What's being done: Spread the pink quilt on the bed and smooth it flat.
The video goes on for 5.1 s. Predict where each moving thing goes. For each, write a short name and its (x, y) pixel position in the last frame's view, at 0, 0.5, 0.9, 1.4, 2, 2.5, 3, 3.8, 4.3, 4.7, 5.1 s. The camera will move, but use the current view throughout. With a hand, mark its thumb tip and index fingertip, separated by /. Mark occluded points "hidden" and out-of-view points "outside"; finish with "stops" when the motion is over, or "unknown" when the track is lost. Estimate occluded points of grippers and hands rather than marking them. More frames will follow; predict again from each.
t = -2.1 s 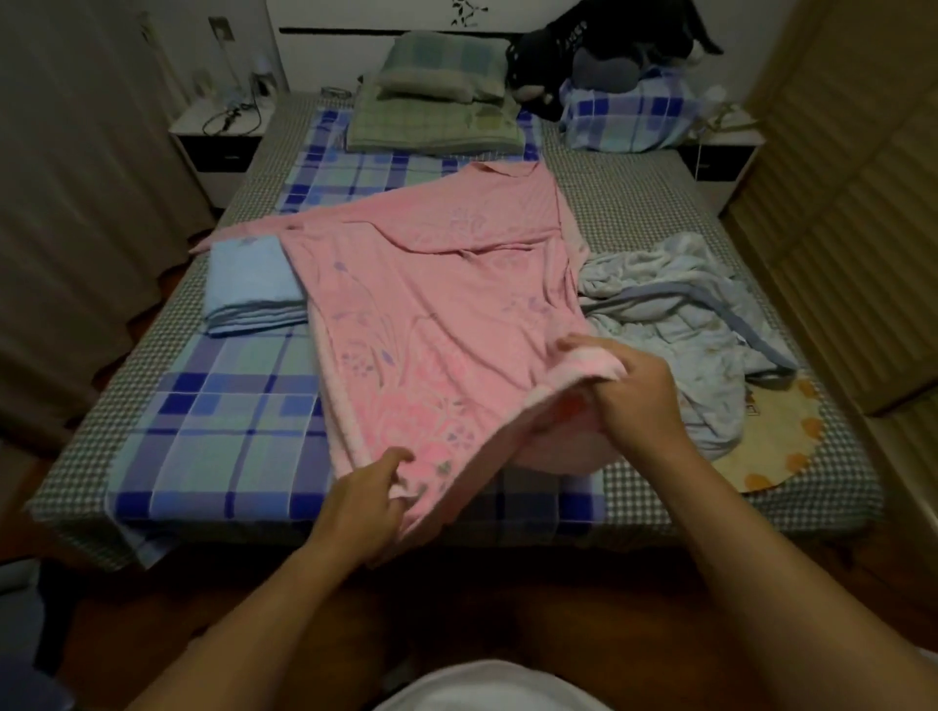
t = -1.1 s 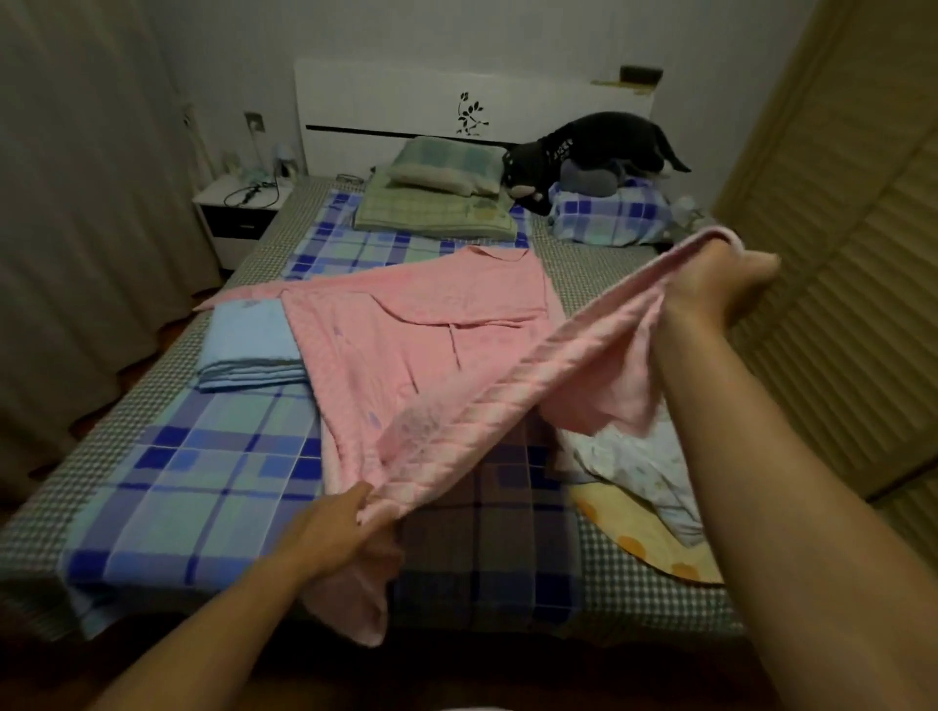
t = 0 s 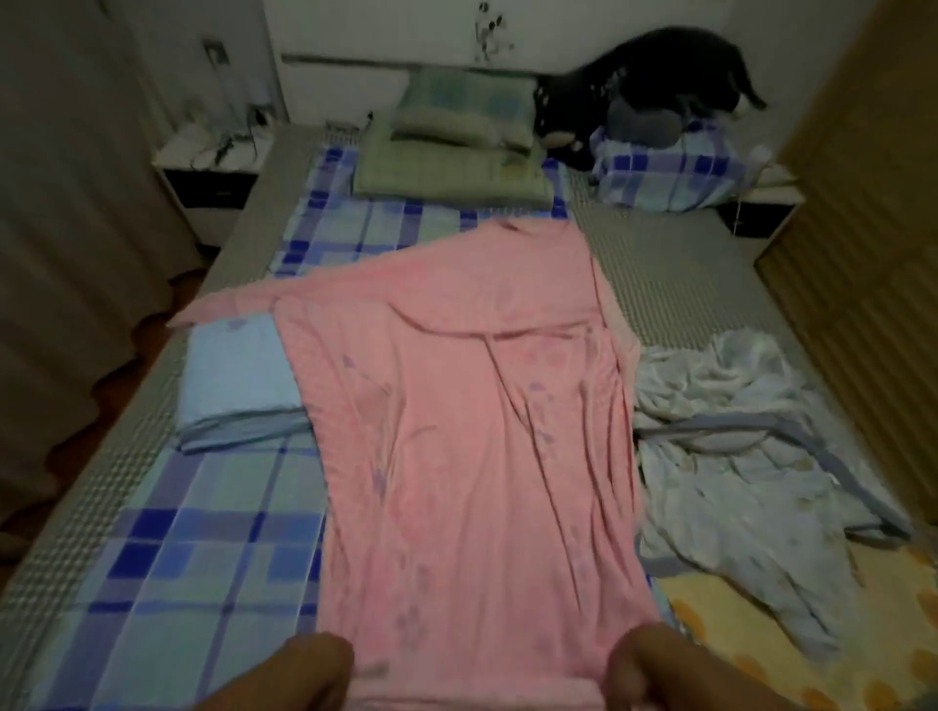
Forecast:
pink floral quilt: (499, 284) outside (445, 265) (516, 527) (500, 578) (489, 622) (362, 567) (369, 541) outside (301, 657) (261, 688)

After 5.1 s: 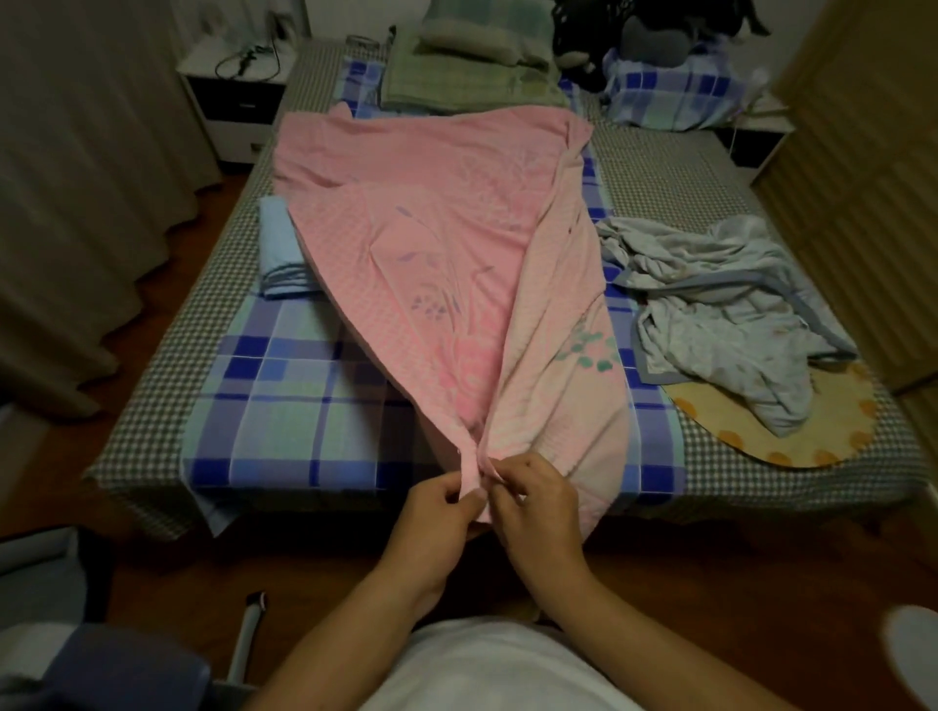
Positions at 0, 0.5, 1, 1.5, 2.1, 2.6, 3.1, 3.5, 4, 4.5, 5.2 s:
pink floral quilt: (462, 271) (457, 270) (463, 271) (466, 272) (474, 267) (478, 268) (491, 252) (491, 244) (496, 244) (548, 286) (628, 115)
left hand: (484, 492)/(503, 478) (468, 469)/(496, 471) (481, 449)/(502, 456) (497, 453)/(502, 464) (493, 441)/(472, 401) (515, 420)/(528, 406) (558, 398)/(558, 396) (557, 396)/(571, 387) (567, 398)/(574, 392) (647, 196)/(655, 191) outside
right hand: (494, 483)/(482, 469) (479, 488)/(470, 466) (491, 487)/(479, 460) (481, 498)/(470, 476) (492, 487)/(521, 417) (528, 434)/(519, 426) (563, 393)/(545, 414) (567, 378)/(561, 417) (572, 372)/(560, 406) (603, 359)/(649, 330) (703, 186)/(722, 192)

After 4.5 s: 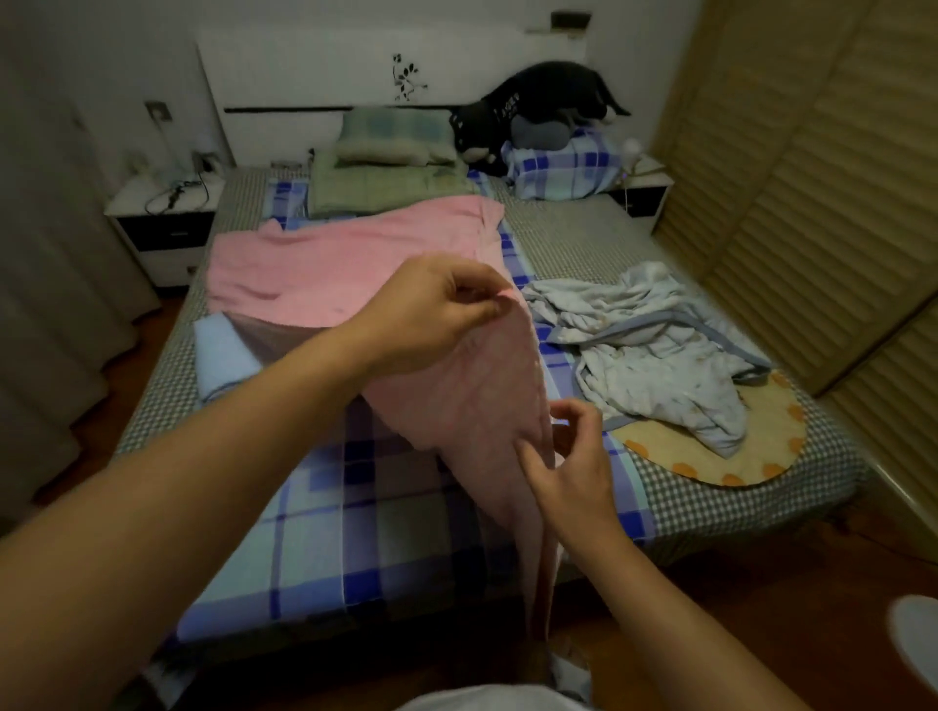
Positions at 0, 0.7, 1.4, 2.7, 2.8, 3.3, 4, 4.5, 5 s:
pink floral quilt: (447, 388) (473, 249) (485, 264) (476, 387) (478, 373) (462, 329) (557, 364) (562, 398) (630, 362)
left hand: (505, 307)/(512, 299) outside outside (515, 266)/(496, 278) (521, 230)/(496, 249) (426, 189)/(427, 166) (629, 494)/(598, 493) (591, 514)/(614, 536) (711, 486)/(712, 504)
right hand: (515, 441)/(548, 408) (553, 287)/(568, 290) (590, 286)/(591, 283) (529, 323)/(527, 298) (551, 381)/(540, 362) (653, 456)/(637, 450) (877, 397)/(864, 390) (760, 516)/(754, 511) (677, 548)/(694, 555)

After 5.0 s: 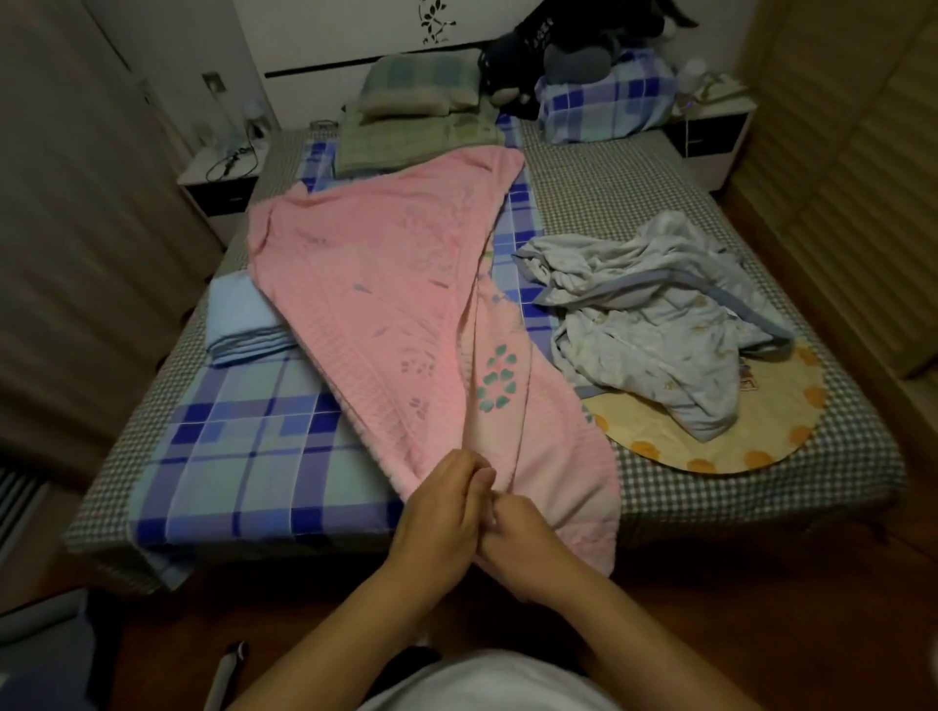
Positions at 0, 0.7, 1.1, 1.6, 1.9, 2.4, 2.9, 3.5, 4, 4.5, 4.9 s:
pink floral quilt: (432, 330) (378, 257) (358, 247) (345, 258) (336, 265) (329, 274) (336, 277) (297, 264) (302, 267) (309, 253) (314, 250)
left hand: (485, 469)/(487, 488) (440, 334)/(442, 319) (399, 330)/(395, 332) (342, 310)/(338, 310) (333, 327)/(335, 313) (327, 322)/(318, 323) (318, 323)/(311, 321) (326, 364)/(328, 368) (326, 365)/(329, 368) (330, 326)/(335, 320) (345, 322)/(352, 316)
right hand: (469, 527)/(463, 537) (616, 360)/(611, 334) (641, 324)/(630, 298) (670, 323)/(660, 297) (669, 315)/(659, 291) (644, 330)/(626, 298) (641, 313)/(637, 298) (455, 285)/(452, 284) (356, 389)/(354, 392) (374, 339)/(386, 329) (468, 295)/(468, 282)

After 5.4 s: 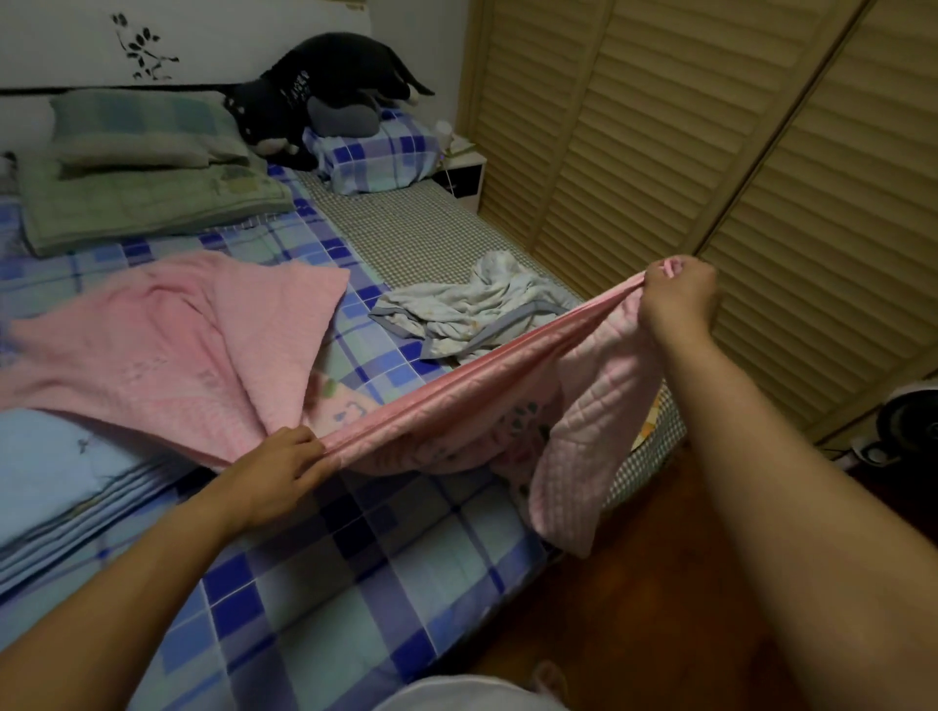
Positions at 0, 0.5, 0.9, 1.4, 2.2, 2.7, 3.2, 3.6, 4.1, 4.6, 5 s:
pink floral quilt: (330, 403) (345, 429) (340, 445) (340, 451) (420, 307) (416, 158) (436, 391) (432, 389) (384, 397) (331, 392) (319, 378)
left hand: (339, 460)/(328, 472) (252, 465)/(263, 464) (220, 457)/(221, 447) (297, 489)/(293, 500) (159, 112)/(166, 115) (208, 165)/(212, 164) (410, 513)/(402, 525) (405, 515)/(408, 521) (391, 553)/(400, 556) (406, 496)/(403, 511) (372, 476)/(337, 473)
right hand: (659, 271)/(652, 290) (612, 315)/(594, 312) (570, 394)/(583, 403) (627, 359)/(628, 378) (620, 161)/(623, 163) (624, 160)/(630, 164) (626, 447)/(618, 431) (620, 438)/(614, 433) (501, 368)/(485, 365) (422, 497)/(402, 501) (461, 448)/(445, 438)

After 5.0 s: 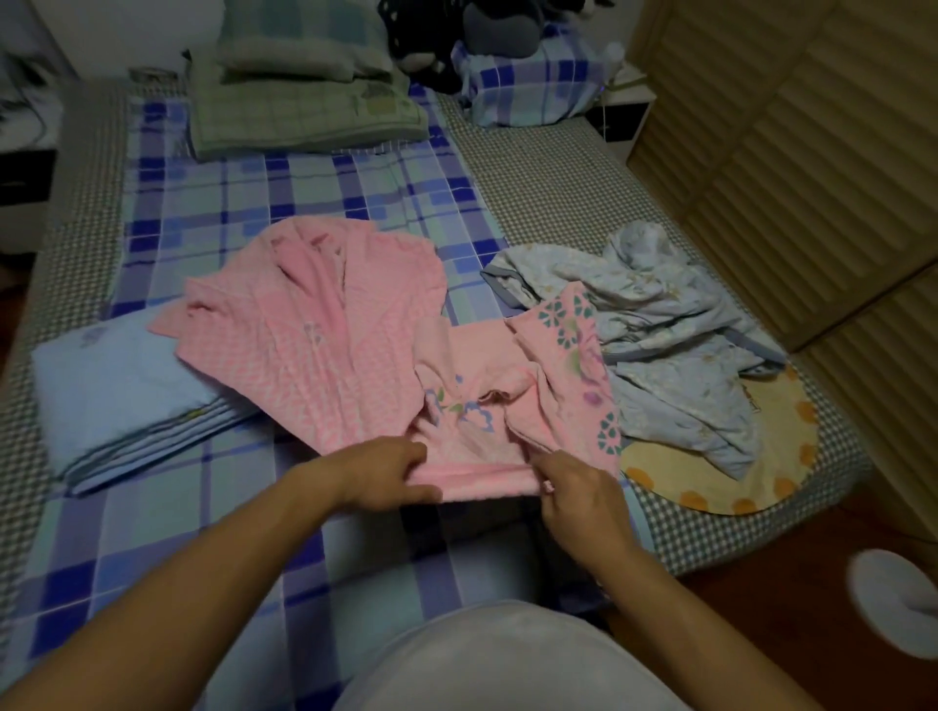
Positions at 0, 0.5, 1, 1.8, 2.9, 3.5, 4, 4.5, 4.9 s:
pink floral quilt: (410, 367) (426, 374) (444, 386) (431, 420) stops
left hand: (445, 497)/(409, 476) (450, 472)/(446, 427) (409, 483)/(377, 502) (369, 525)/(341, 545) (270, 480)/(273, 490) (295, 481)/(288, 499) (266, 493)/(264, 508) (270, 491)/(267, 512) (273, 476)/(270, 497)
right hand: (554, 491)/(537, 473) (690, 372)/(678, 366) (729, 322)/(714, 319) (703, 371)/(705, 375) (615, 388)/(618, 391) (632, 375)/(638, 395) (620, 424)/(615, 419) (612, 434)/(614, 436) (612, 426)/(618, 428)

